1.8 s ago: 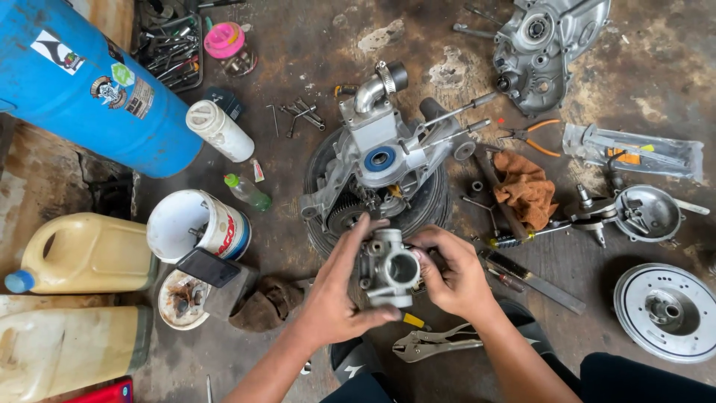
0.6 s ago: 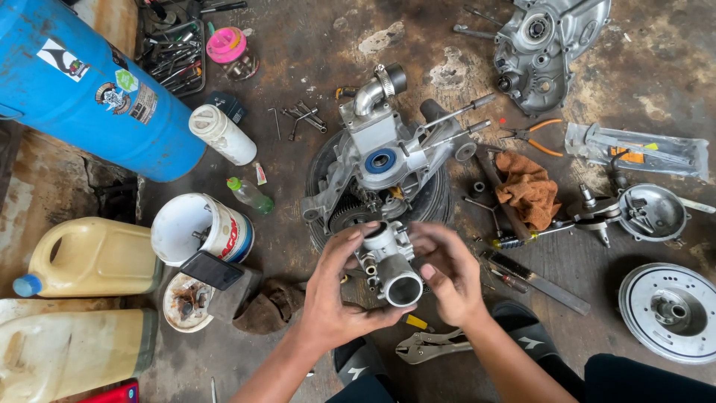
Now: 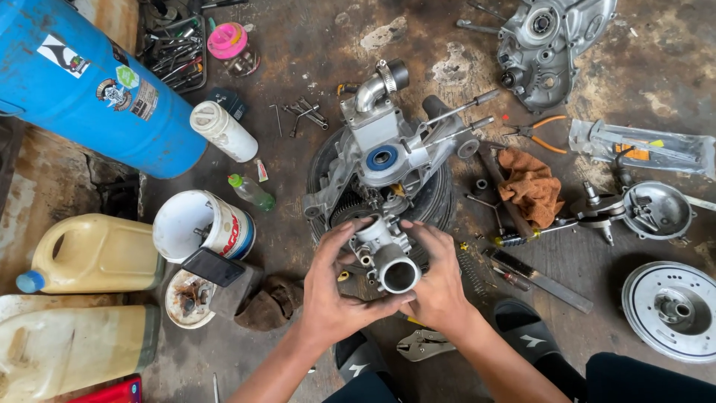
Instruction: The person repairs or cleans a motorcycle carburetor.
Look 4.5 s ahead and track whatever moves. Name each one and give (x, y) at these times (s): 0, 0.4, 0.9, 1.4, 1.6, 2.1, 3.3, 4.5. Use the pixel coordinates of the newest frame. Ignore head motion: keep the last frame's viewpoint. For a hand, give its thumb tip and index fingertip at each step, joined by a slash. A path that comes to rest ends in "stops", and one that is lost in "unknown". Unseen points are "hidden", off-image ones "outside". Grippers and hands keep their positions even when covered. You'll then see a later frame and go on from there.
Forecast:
silver carburetor body: (386, 256) (381, 258) (385, 261) (386, 259) (383, 256) (381, 255) (324, 204) (355, 250)
small metal carburetor part: hidden hidden hidden hidden hidden hidden (396, 243) (431, 266)
left hand: (405, 300)/(353, 223) (403, 300)/(344, 232) (405, 303)/(345, 236) (405, 302)/(354, 237) (405, 300)/(341, 234) (406, 298)/(343, 234) (334, 208)/(303, 179) (350, 238)/(345, 228)
right hand: (382, 285)/(390, 253) (386, 278)/(397, 259) (386, 278)/(404, 262) (391, 277)/(408, 266) (391, 277)/(409, 268) (389, 281)/(415, 274) (396, 230)/(399, 219) (393, 289)/(403, 278)

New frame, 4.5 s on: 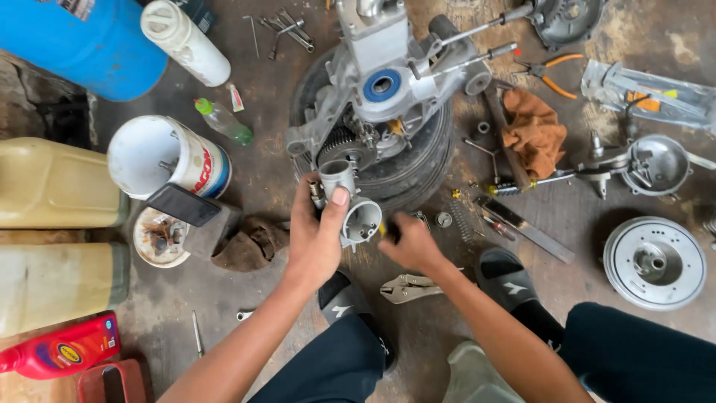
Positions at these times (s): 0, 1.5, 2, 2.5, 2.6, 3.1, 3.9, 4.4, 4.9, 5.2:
silver carburetor body: (348, 204) (361, 209) (358, 210) (367, 217) (365, 217) (370, 216) (363, 225) (367, 225) stops
yellow and grey utility knife: (386, 229) (473, 298) (506, 271) (476, 292) (479, 273) (469, 284) (508, 284) (476, 292) (466, 291) (468, 291)
left hand: (343, 191)/(336, 178) (386, 224)/(343, 183) (382, 226)/(340, 185) (390, 231)/(347, 187) (389, 234)/(346, 190) (392, 233)/(349, 189) (381, 245)/(355, 201) (395, 233)/(359, 199) (399, 236)/(362, 204) (398, 237)/(363, 203)
right hand: (383, 241)/(394, 230) (421, 276)/(434, 250) (457, 260)/(461, 239) (423, 275)/(433, 252) (429, 265)/(436, 242) (420, 273)/(431, 248) (444, 280)/(461, 251) (411, 271)/(422, 252) stops

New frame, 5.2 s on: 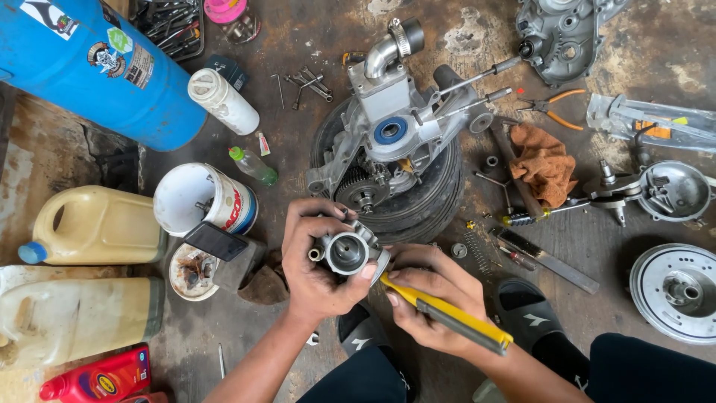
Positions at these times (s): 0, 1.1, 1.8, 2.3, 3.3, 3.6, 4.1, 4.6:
yellow and grey utility knife: (446, 315) (451, 307) (446, 309) (486, 285) (453, 308) (452, 306) stops
left hand: (376, 261)/(346, 230) (376, 264)/(345, 230) (376, 264)/(346, 231) (368, 279)/(343, 232) (375, 257)/(345, 225) stops
right hand: (388, 294)/(394, 275) (390, 293)/(399, 271) (387, 290)/(394, 274) (423, 288)/(428, 267) (389, 290)/(401, 269) stops

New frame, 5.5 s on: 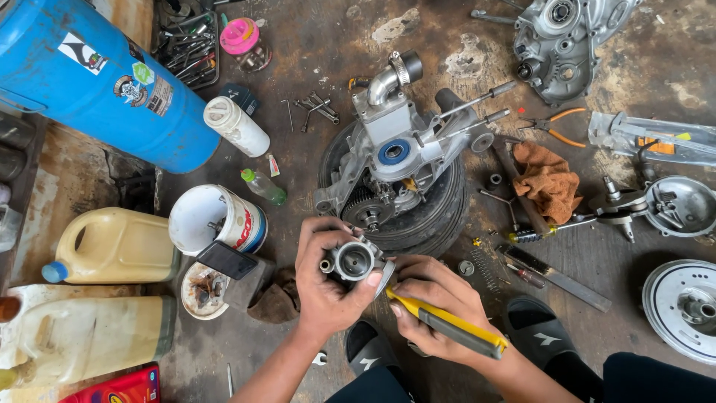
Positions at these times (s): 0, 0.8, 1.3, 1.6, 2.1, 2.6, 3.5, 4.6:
yellow and grey utility knife: (445, 322) (444, 317) (443, 311) (442, 313) (440, 310) (443, 305) (485, 301) (451, 306)
left hand: (382, 272)/(354, 243) (384, 270)/(354, 243) (384, 269)/(354, 242) (383, 268)/(353, 241) (382, 264)/(353, 236) (384, 260)/(354, 236) (366, 270)/(343, 243) (377, 245)/(349, 234)
right hand: (391, 308)/(398, 289) (393, 305)/(398, 288) (394, 306)/(398, 287) (393, 304)/(397, 286) (391, 301)/(396, 285) (394, 296)/(399, 279) (427, 299)/(427, 278) (396, 293)/(402, 274)

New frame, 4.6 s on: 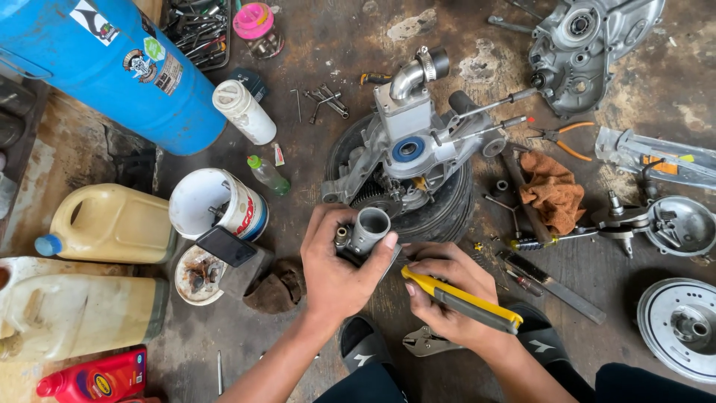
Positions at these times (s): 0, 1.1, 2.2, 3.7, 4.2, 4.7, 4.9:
silver carburetor body: (366, 236) (367, 233) (368, 234) (366, 236) (360, 242) (357, 252) (358, 250)
yellow and grey utility knife: (461, 300) (463, 293) (453, 295) (491, 277) (473, 296) (452, 324) (448, 326)
left hand: (391, 235)/(363, 222) (391, 233)/(359, 221) (392, 234)/(359, 224) (386, 235)/(362, 219) (381, 244)/(362, 223) (383, 249)/(359, 231) (385, 250)/(361, 234)
right hand: (406, 285)/(414, 265) (404, 281)/(416, 263) (403, 284)/(410, 266) (434, 272)/(436, 256) (411, 284)/(424, 266) (405, 289)/(416, 277) (403, 285)/(413, 275)

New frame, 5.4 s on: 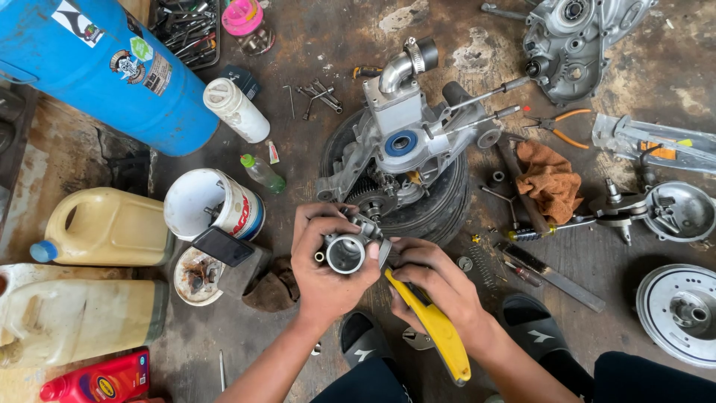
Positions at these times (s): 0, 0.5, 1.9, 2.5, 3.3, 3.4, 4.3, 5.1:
yellow and grey utility knife: (432, 324) (439, 315) (481, 272) (446, 310) (436, 300) (445, 290) (439, 282) (470, 298)
right hand: (391, 286)/(398, 273) (391, 283)/(403, 270) (422, 281)/(429, 263) (395, 283)/(407, 269) (396, 281)/(403, 264) (398, 281)/(406, 264) (391, 281)/(399, 263) (409, 284)/(420, 270)

